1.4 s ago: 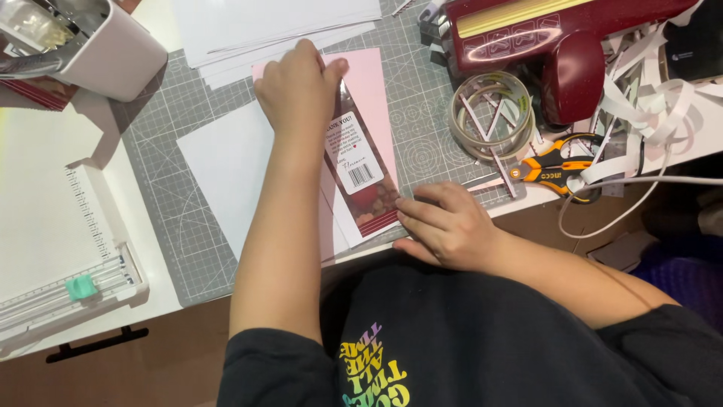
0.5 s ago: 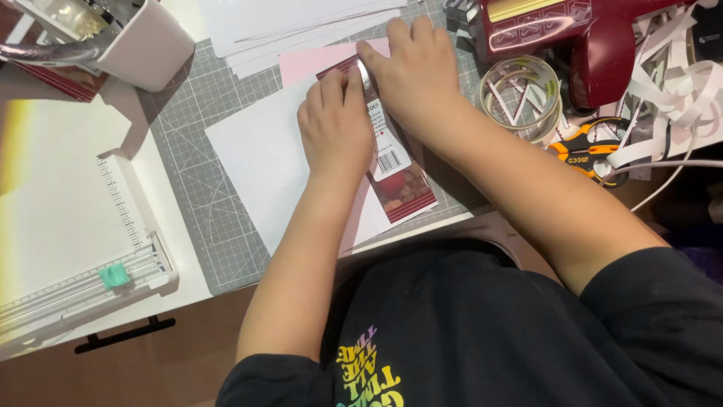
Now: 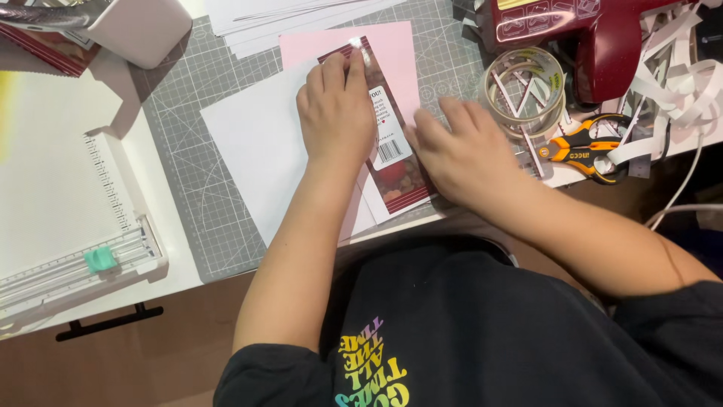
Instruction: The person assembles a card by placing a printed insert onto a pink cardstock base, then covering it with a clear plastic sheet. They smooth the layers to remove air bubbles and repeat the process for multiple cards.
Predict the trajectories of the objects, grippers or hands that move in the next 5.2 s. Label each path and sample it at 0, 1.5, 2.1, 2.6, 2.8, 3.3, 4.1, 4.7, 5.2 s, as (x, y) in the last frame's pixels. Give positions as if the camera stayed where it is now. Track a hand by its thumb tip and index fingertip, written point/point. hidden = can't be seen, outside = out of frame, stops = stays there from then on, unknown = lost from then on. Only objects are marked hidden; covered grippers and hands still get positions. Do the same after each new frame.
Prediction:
maroon printed wrapper sheet with white back: (322, 145) (326, 158) (322, 154) (339, 143) (357, 139) (362, 132) stops
left hand: (352, 93)/(353, 53) (241, 81)/(217, 82) (225, 131)/(188, 115) (292, 168)/(258, 131) (314, 150)/(314, 128) (355, 143)/(349, 92) (359, 133)/(351, 84) (360, 134)/(350, 81) (366, 143)/(350, 80)
right hand: (416, 134)/(414, 126) (365, 198)/(356, 153) (366, 197)/(356, 153) (374, 182)/(364, 142) (373, 182)/(364, 141) (382, 163)/(370, 130) (373, 170)/(366, 140) (374, 169)/(368, 141) (393, 164)/(382, 134)

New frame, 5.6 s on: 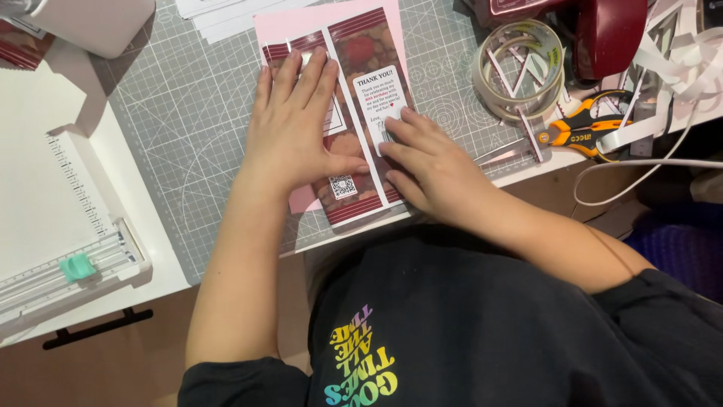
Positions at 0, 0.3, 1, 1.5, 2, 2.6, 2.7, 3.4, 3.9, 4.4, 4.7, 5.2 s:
left hand: (368, 165)/(333, 60) (368, 167)/(333, 62) (281, 80)/(290, 38) (323, 124)/(313, 54) (262, 37)/outside (284, 103)/(276, 57) (292, 121)/(283, 76) (320, 163)/(312, 118) (329, 148)/(317, 99) (350, 186)/(316, 127) (312, 163)/(314, 125) (288, 104)/(288, 72)
right hand: (387, 175)/(382, 146) (378, 181)/(373, 148) (369, 185)/(362, 154) (368, 185)/(361, 152) (369, 184)/(362, 153) (369, 184)/(362, 155) (369, 184)/(362, 155) (367, 185)/(360, 155) (326, 94)/(319, 77) (331, 98)/(320, 69) stops

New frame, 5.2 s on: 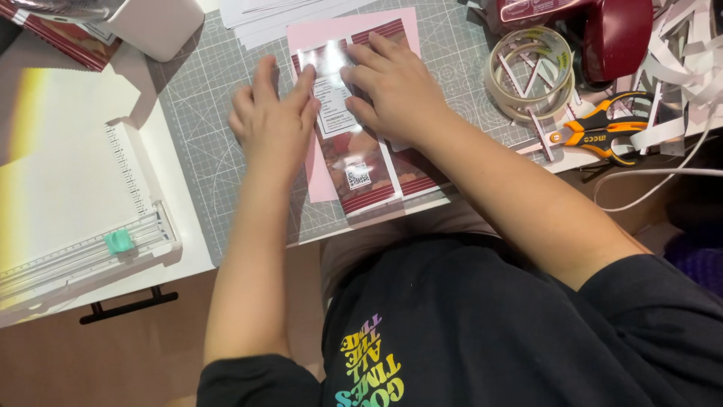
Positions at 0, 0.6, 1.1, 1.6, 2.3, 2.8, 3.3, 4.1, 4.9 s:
maroon printed wrapper sheet with white back: (366, 118) (369, 118) (369, 120) (371, 120) (370, 121) (365, 123) (357, 141) (235, 150) (230, 147)
left hand: (313, 104)/(314, 75) (355, 206)/(349, 163) (332, 167)/(331, 130) (294, 56)/(268, 13) (343, 111)/(294, 64) (296, 67)/(271, 53) (284, 102)/(267, 67) (182, 97)/(150, 71) (196, 62)/(100, 37)
right hand: (350, 102)/(346, 77) (351, 103)/(347, 79) (351, 102)/(345, 75) (351, 103)/(346, 76) (374, 96)/(379, 69) (365, 146)/(373, 98) (368, 155)/(371, 104) (314, 231)/(280, 193) (294, 236)/(270, 191)

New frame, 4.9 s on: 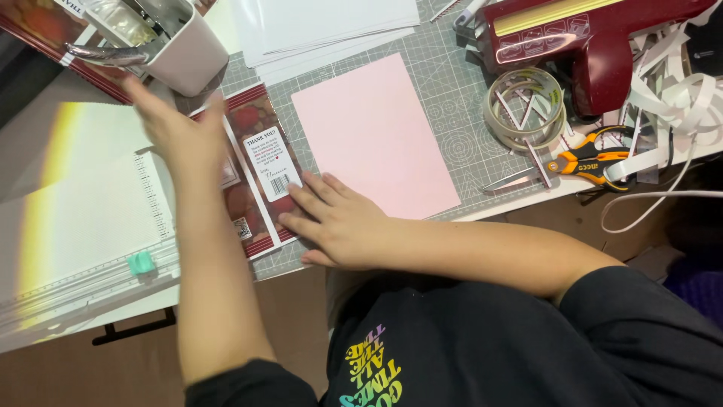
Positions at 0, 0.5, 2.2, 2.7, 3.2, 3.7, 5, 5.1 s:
maroon printed wrapper sheet with white back: (246, 175) (246, 174) (213, 188) stops
pink cardstock sheet: (375, 147) (386, 158) (228, 184) stops
maroon printed wrapper sheet with white back: hidden hidden (307, 21) (327, 12) (326, 23) (345, 103) (356, 153) (356, 151)
left hand: (219, 100)/(136, 80) (300, 187)/(250, 160) unknown
right hand: (305, 260)/(284, 217) (373, 244)/(351, 210) (333, 58)/(343, 43) (337, 49)/(314, 34) (351, 59)/(333, 54) (377, 171)/(376, 176) (511, 103)/(456, 90) (501, 114)/(436, 103)

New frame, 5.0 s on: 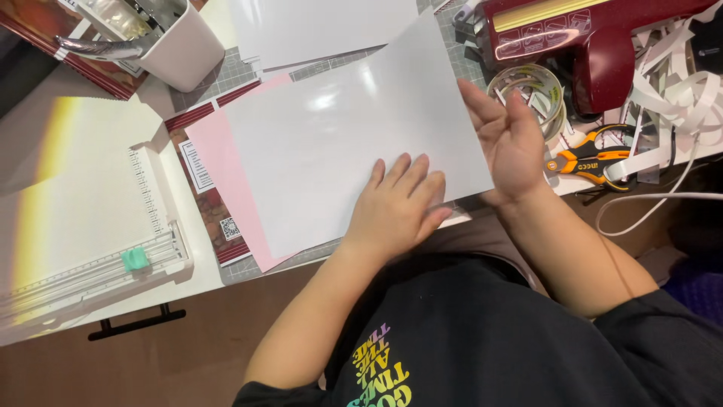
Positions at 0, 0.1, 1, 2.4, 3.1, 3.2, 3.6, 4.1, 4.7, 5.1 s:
maroon printed wrapper sheet with white back: (356, 147) (356, 144) (320, 149) (326, 151) (327, 149) (327, 149) (327, 150) (328, 153) (328, 153) (329, 146)
left hand: (450, 208)/(441, 171) (419, 177)/(411, 148) (363, 113)/(372, 86) (378, 122)/(374, 81) (375, 112)/(379, 66) (374, 111)/(378, 67) (387, 113)/(374, 64) (388, 112)/(374, 65) (388, 116)/(375, 69) (399, 137)/(386, 90)
right hand: (515, 96)/(458, 83) (504, 107)/(438, 96) (382, 184)/(381, 136) (383, 94)/(403, 60) (386, 91)/(403, 61) (384, 90)/(403, 63) (385, 75)/(406, 65) (376, 53)/(401, 51) (390, 93)/(406, 79) (423, 207)/(428, 195)

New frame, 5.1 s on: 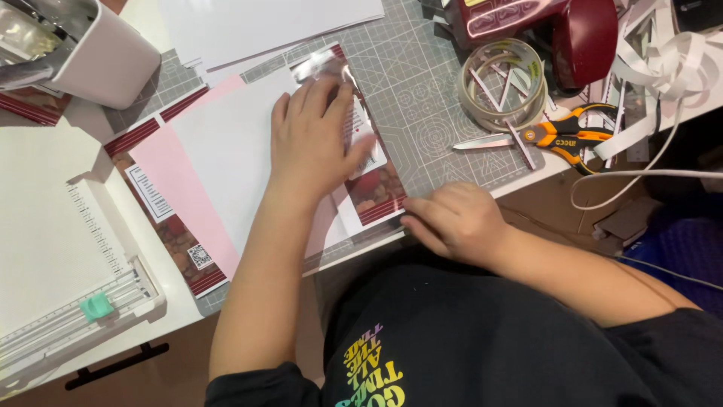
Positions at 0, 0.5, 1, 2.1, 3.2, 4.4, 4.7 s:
maroon printed wrapper sheet with white back: (291, 161) (293, 162) (291, 162) (292, 160) (291, 160) (290, 163) (279, 175)
left hand: (368, 139)/(347, 88) (389, 190)/(345, 89) (393, 188)/(346, 87) (394, 189)/(345, 86) (395, 187)/(344, 86) (377, 134)/(343, 88) (310, 101)/(295, 58)
right hand: (403, 218)/(407, 203) (396, 212)/(429, 207) (398, 206)/(428, 205) (402, 203)/(431, 197) (380, 128)/(404, 131) (383, 151)/(400, 149) (358, 185)/(354, 145)

